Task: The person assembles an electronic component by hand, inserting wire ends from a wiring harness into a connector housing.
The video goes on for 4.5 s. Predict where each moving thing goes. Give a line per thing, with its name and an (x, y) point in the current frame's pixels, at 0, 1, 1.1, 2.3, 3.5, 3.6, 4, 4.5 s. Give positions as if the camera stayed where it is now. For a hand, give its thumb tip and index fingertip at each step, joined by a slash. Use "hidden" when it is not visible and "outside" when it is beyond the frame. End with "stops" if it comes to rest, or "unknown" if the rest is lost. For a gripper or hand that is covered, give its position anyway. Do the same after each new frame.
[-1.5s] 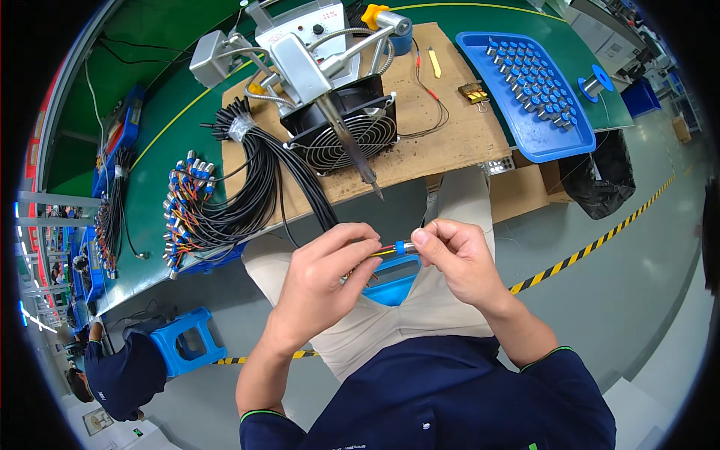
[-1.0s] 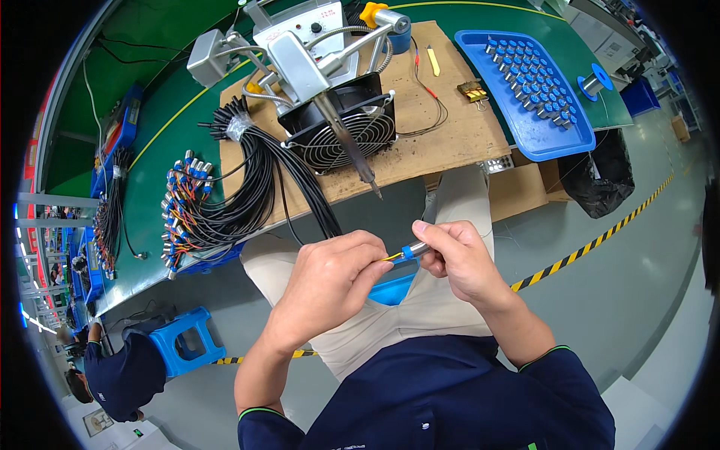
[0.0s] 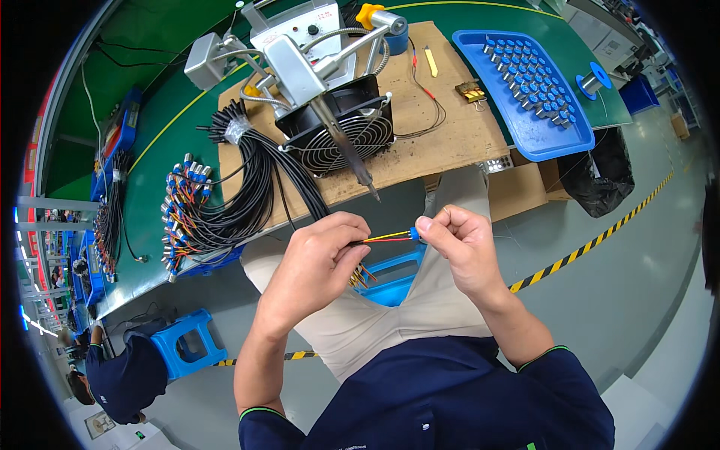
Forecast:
black cable with blue and silver connector: (405, 235) (409, 237) (409, 238) (405, 255) stops
left hand: (363, 250)/(365, 242) (359, 253)/(358, 244) (359, 255)/(358, 244) (350, 257)/(349, 253) (351, 255)/(353, 250) (354, 256)/(356, 250) (370, 263)/(370, 251) (381, 268)/(378, 262)
right hand: (417, 223)/(430, 241) (422, 249)/(425, 225) (422, 251)/(424, 225) (421, 263)/(424, 258) (421, 263)/(422, 238) (421, 258)/(423, 237) (423, 244)/(418, 239) (419, 245)/(414, 242)

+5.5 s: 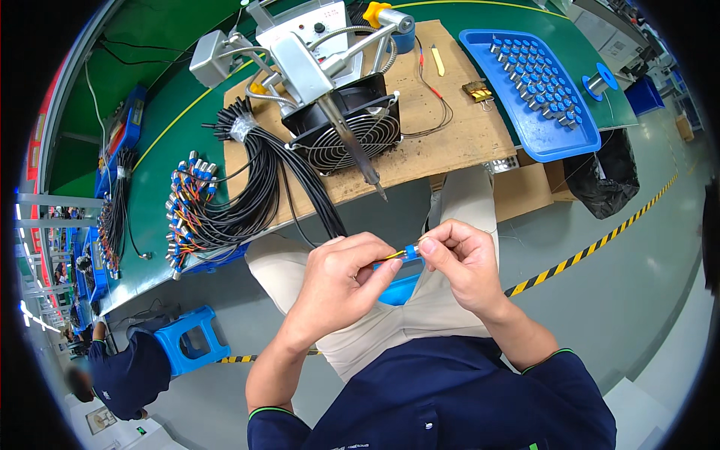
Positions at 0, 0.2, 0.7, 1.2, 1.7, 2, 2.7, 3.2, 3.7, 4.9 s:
black cable with blue and silver connector: (405, 253) (406, 256) (411, 263) (413, 253) (411, 252) (401, 253) (384, 269) (395, 268) (371, 258) (386, 259)
left hand: (391, 266)/(389, 261) (393, 269)/(391, 263) (395, 278)/(395, 272) (389, 272)/(386, 264) (384, 270)/(383, 259) (369, 266)/(366, 253) (357, 273)/(353, 263) (355, 269)/(349, 261) (323, 267)/(318, 256) (343, 271)/(334, 261)
right hand: (421, 243)/(419, 248) (420, 253)/(421, 251) (421, 265)/(427, 258) (432, 249)/(437, 250) (428, 251)/(434, 250) (416, 256)/(424, 251) (396, 289)/(396, 269) (407, 288)/(410, 270) (387, 256)/(387, 246) (399, 254)/(402, 254)

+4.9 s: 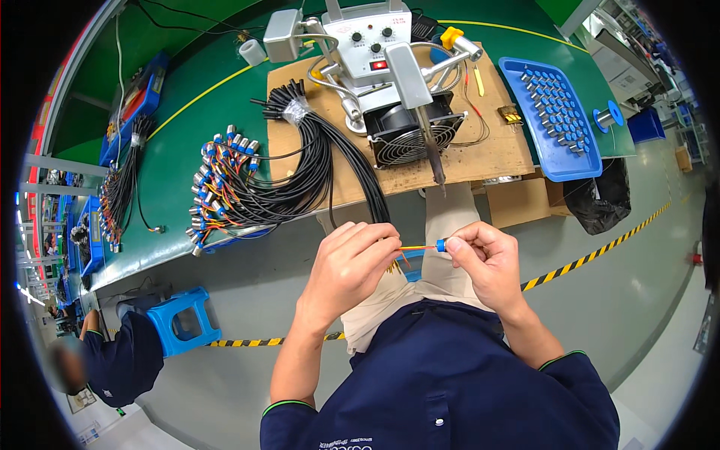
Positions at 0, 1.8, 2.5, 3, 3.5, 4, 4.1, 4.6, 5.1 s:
black cable with blue and silver connector: (434, 246) (429, 244) (438, 239) (437, 241) (439, 240) (440, 242) (439, 242) (439, 237) (442, 223)
left hand: (394, 254)/(391, 245) (415, 255)/(416, 251) (413, 246)/(413, 245) (409, 250)/(416, 240) (406, 253)/(411, 239) (415, 244)/(414, 242) (416, 244)/(415, 242) (419, 240)/(419, 234) (425, 225)/(421, 226)
right hand: (446, 243)/(445, 244) (447, 234)/(436, 247) (448, 248)/(446, 232) (448, 246)/(446, 238) (451, 244)/(448, 240) (450, 249)/(450, 240) (449, 250)/(450, 239) (450, 245)/(451, 234) (453, 230)/(451, 220)

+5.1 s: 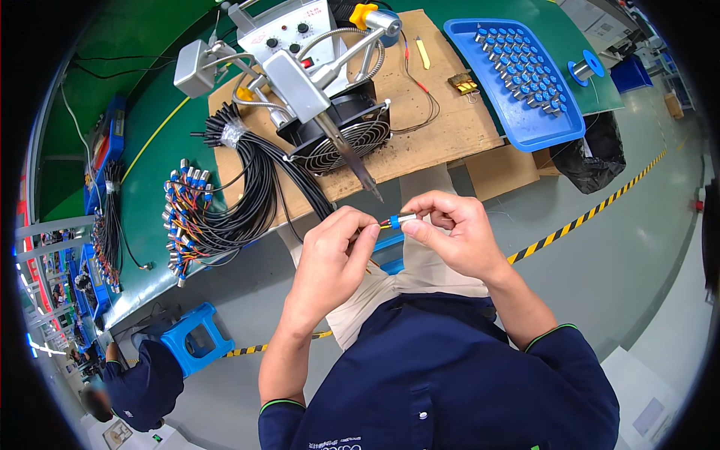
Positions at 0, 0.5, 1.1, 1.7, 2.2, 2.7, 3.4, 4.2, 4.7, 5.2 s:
black cable with blue and silver connector: (391, 223) (386, 203) (385, 201) (387, 211) (392, 222) (394, 232) stops
left hand: (372, 230)/(369, 230) (365, 211)/(363, 213) (364, 209)/(362, 210) (366, 222)/(370, 225) (378, 236)/(378, 229) (383, 244)/(380, 232) (367, 258)/(366, 235) (373, 245)/(374, 242) (387, 245)/(384, 249) (380, 240)/(380, 247)
right hand: (404, 229)/(402, 217) (397, 207)/(395, 191) (397, 205)/(394, 187) (400, 214)/(397, 200) (404, 230)/(401, 209) (408, 240)/(404, 216) (408, 237)/(404, 216) (410, 240)/(405, 217) (408, 239)/(402, 218) (405, 236)/(401, 219)

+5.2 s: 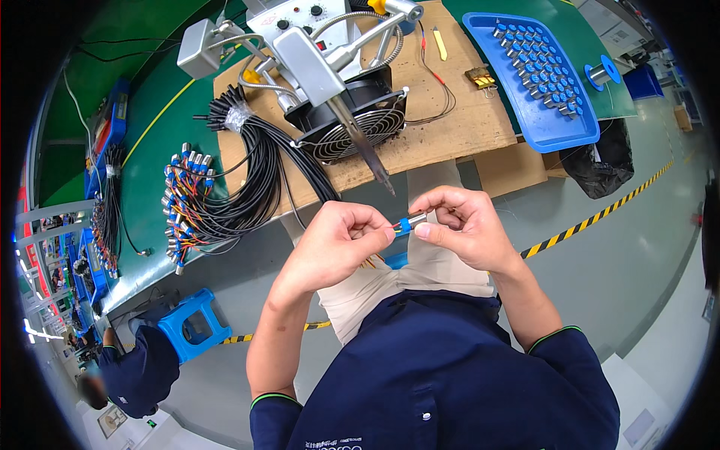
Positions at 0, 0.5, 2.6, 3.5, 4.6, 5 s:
black cable with blue and silver connector: (402, 226) (402, 212) (397, 193) (400, 210) (413, 221) (411, 222)
left hand: (389, 235)/(389, 242) (392, 220)/(391, 225) (382, 199)/(382, 210) (388, 218)/(389, 224) (375, 233)/(371, 236) (373, 231)/(369, 239)
right hand: (415, 232)/(412, 214) (413, 216)/(408, 203) unknown

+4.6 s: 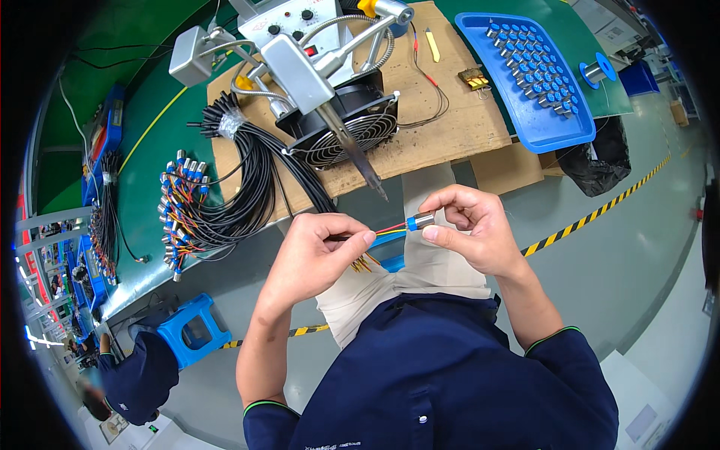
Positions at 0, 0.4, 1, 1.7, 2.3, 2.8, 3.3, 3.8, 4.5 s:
black cable with blue and silver connector: (406, 225) (404, 226) (402, 227) (232, 173) hidden hidden hidden hidden hidden
black cable with bare coloured wire ends: hidden hidden hidden hidden (350, 247) (356, 289) (397, 268) (397, 272) (400, 264)
left hand: (368, 238)/(365, 241) (366, 237)/(363, 244) (363, 245)/(361, 236) (205, 187)/(218, 193) (341, 242)/(342, 232) (350, 295)/(358, 276) (390, 268)/(391, 257) (389, 276)/(389, 273) (391, 267)/(390, 265)
right hand: (425, 238)/(420, 213) (421, 238)/(417, 215) (417, 207)/(419, 235) (401, 236)/(401, 241) (412, 248)/(413, 254) (421, 282)/(414, 270) (409, 279)/(417, 271) (402, 276)/(406, 271) (406, 270)/(408, 266)

